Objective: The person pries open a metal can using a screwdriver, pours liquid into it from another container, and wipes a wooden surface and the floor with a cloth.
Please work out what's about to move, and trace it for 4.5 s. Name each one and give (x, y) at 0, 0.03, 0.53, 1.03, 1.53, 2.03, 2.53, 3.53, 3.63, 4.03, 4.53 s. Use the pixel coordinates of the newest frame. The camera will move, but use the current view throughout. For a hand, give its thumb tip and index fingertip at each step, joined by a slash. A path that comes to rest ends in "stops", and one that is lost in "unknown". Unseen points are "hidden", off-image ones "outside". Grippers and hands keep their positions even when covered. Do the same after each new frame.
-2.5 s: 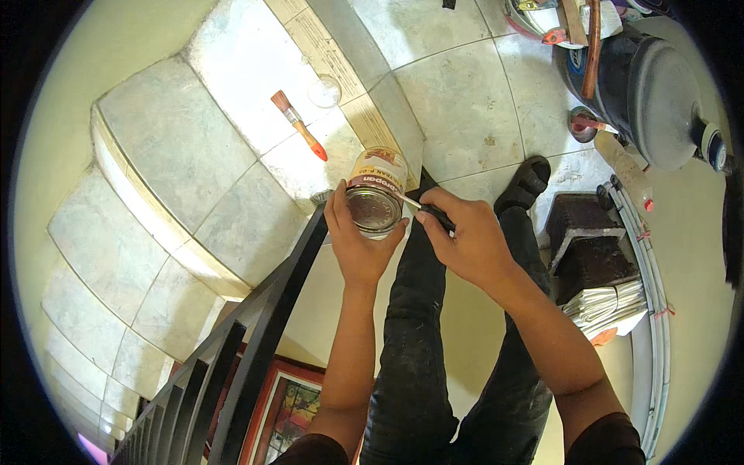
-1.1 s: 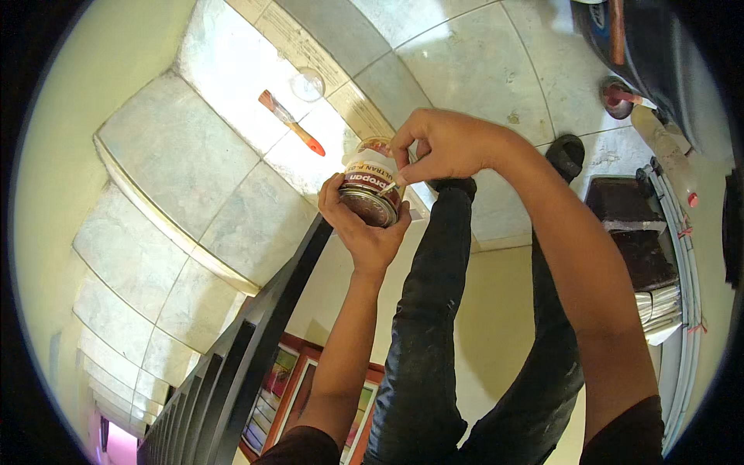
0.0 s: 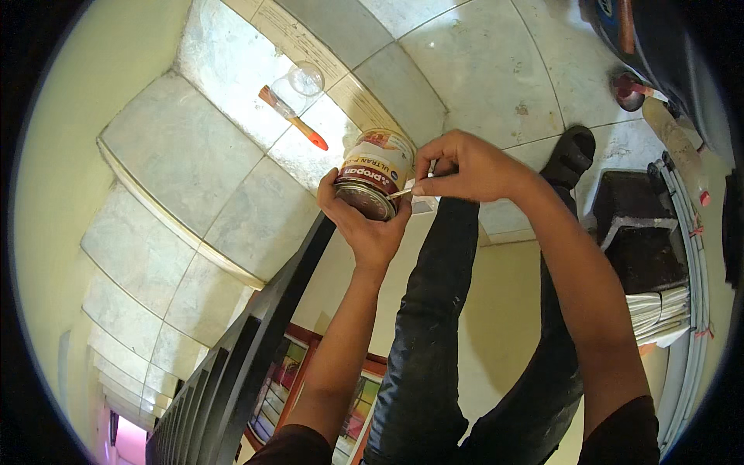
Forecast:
black-handled screwdriver: (409, 191) (416, 193) (408, 179) (399, 164) (393, 178) (393, 174) (394, 170) (419, 183) (419, 183) (431, 188) (404, 186)
left hand: (406, 194)/(331, 171) (410, 197)/(333, 173) (410, 190)/(361, 162) (399, 184)/(341, 164) (401, 185)/(339, 169) (413, 182)/(350, 171) (420, 187)/(349, 175) (411, 200)/(349, 175) (410, 200)/(347, 174) (412, 200)/(351, 176) (417, 199)/(360, 174)
right hand: (417, 195)/(426, 190) (416, 199)/(424, 194) (396, 200)/(405, 190) (395, 181)/(409, 162) (392, 186)/(397, 172) (375, 181)/(389, 170) (400, 177)/(417, 166) (421, 193)/(433, 187) (424, 192)/(433, 186) (425, 195)/(433, 189) (403, 196)/(409, 179)

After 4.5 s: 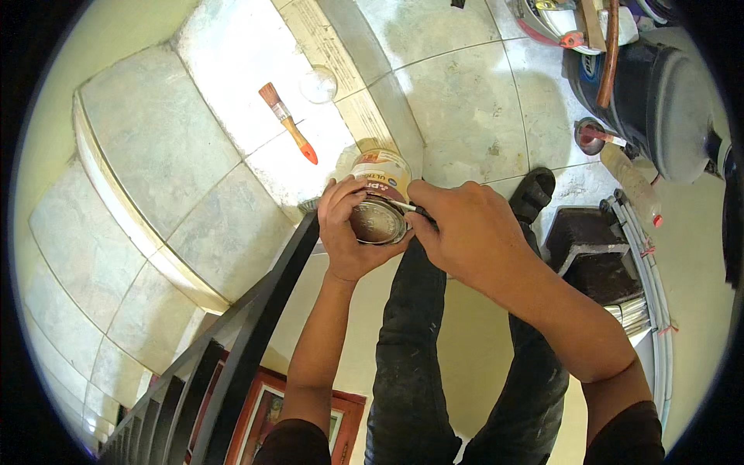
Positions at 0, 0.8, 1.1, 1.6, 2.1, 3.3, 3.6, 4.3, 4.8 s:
metal can of wood varnish with yellow and maroon label: (379, 186) (375, 187) (373, 182) (375, 186) (373, 187) (374, 182) (372, 183) (368, 188) (367, 200)
round metal can lid: (375, 221) (373, 223) (373, 222) (369, 220) (369, 221) (376, 221) (374, 222) (372, 230) (330, 248)
black-handled screwdriver: (416, 209) (404, 191) (403, 200) (439, 212) (414, 189) (419, 184) (410, 187) stops
left hand: (409, 227)/(365, 195) (409, 228)/(359, 201) (409, 228)/(359, 199) (409, 227)/(355, 198) (409, 228)/(351, 199) (408, 219)/(372, 189) (399, 213)/(370, 196) (402, 228)/(371, 215) (339, 286)/(292, 238)
right hand: (416, 219)/(420, 203) (412, 198)/(420, 193) (403, 210)/(410, 192) (428, 222)/(439, 210) (407, 205)/(408, 185) (393, 203)/(414, 182) (389, 204)/(400, 184) (395, 201)/(404, 185) (396, 198)/(405, 184)

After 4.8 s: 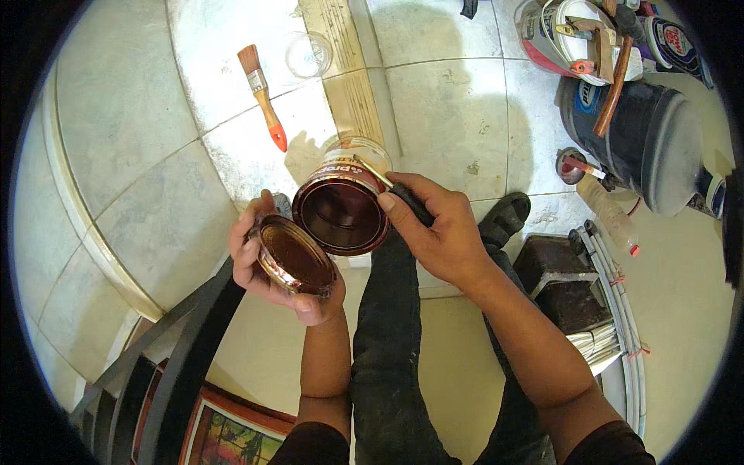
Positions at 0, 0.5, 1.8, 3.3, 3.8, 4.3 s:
round metal can lid: (295, 256) (264, 245) (229, 257) (212, 236) (120, 226) (116, 328)
black-handled screwdriver: (398, 191) (421, 167) (589, 216) outside (279, 1) outside
small clear plastic cup: (308, 56) (308, 56) (308, 56) (308, 56) (308, 56) outside
left hand: (305, 308)/(245, 237) (221, 285)/(217, 198) (152, 265)/(207, 178) (151, 258)/(184, 175) (75, 291)/(80, 178) (96, 382)/(55, 277)
right hand: (382, 201)/(390, 187) (432, 166)/(411, 169) (583, 235)/(584, 207) outside (318, 33)/outside outside

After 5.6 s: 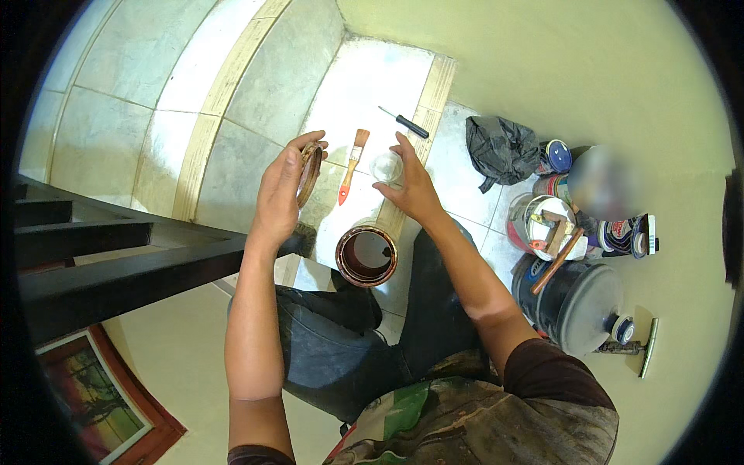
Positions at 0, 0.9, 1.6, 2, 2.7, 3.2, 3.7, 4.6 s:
metal can of wood varnish with yellow and maroon label: (366, 255) (370, 253) (452, 200) (452, 178) (471, 155) (458, 149) (432, 146) (420, 148)
round metal can lid: (309, 173) (307, 190) (398, 218) (407, 208) (424, 187) (428, 195) (419, 209) (416, 210)
left hand: (288, 144)/(323, 137) (282, 163)/(323, 157) (369, 216)/(390, 202) (378, 205)/(398, 195) (399, 192)/(413, 175) (403, 199)/(416, 186) (395, 212)/(403, 204) (390, 212)/(399, 205)
right hand: (380, 188)/(400, 134) (368, 286)/(384, 221) (438, 231)/(471, 169) (442, 212)/(472, 149) (463, 196)/(491, 124) (458, 188)/(477, 116) (440, 181)/(450, 114) (433, 180)/(438, 115)

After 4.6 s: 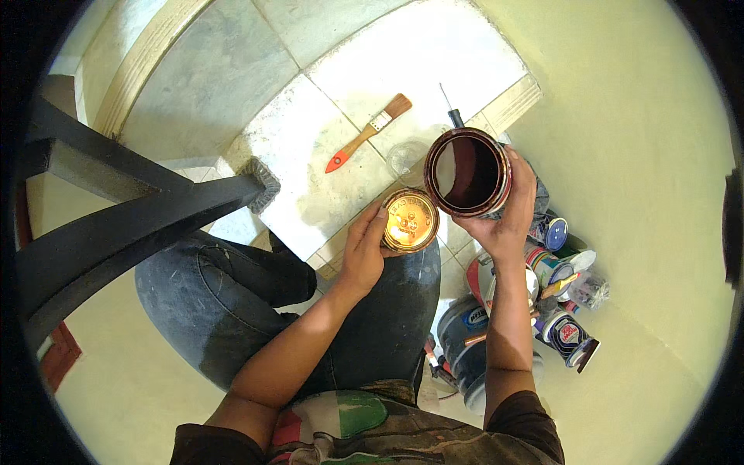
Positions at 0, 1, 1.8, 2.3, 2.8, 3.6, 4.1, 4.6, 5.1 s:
metal can of wood varnish with yellow and maroon label: (468, 173) (468, 171) (466, 174) (469, 171) (471, 171) (469, 173) (468, 171) (481, 164) (495, 156)
round metal can lid: (408, 220) (412, 220) (413, 224) (414, 221) (417, 221) (418, 221) (418, 221) (422, 224) (439, 228)
left hand: (380, 209)/(390, 200) (385, 209)/(397, 202) (387, 213)/(400, 204) (387, 210)/(399, 202) (389, 211)/(398, 203) (393, 208)/(403, 200) (390, 208)/(403, 202) (395, 210)/(410, 202) (411, 214)/(424, 205)
right hand: (450, 205)/(510, 151) (450, 205)/(507, 148) (451, 209)/(506, 149) (454, 206)/(510, 146) (457, 207)/(512, 144) (455, 209)/(510, 145) (454, 207)/(509, 143) (451, 209)/(524, 141) (457, 208)/(545, 131)

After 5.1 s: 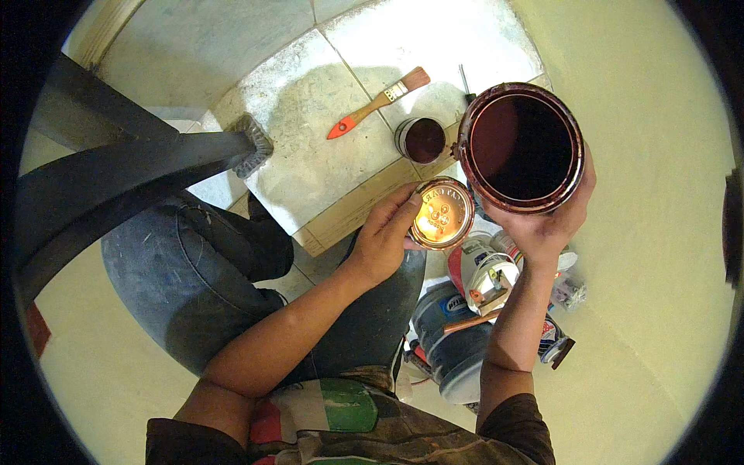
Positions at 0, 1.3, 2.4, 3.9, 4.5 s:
metal can of wood varnish with yellow and maroon label: (520, 149) (612, 249) (610, 255) (591, 256) (585, 267)
round metal can lid: (441, 213) (556, 235) (585, 221) (656, 249) (627, 274)
left hand: (415, 195)/(425, 186) (548, 217)/(546, 199) (585, 210)/(577, 189) (654, 261)/(658, 222) (596, 299)/(621, 293)
right hand: (472, 195)/(572, 135) (571, 276)/(614, 245) (574, 268)/(617, 263) (558, 261)/(608, 257) (563, 258)/(607, 267)

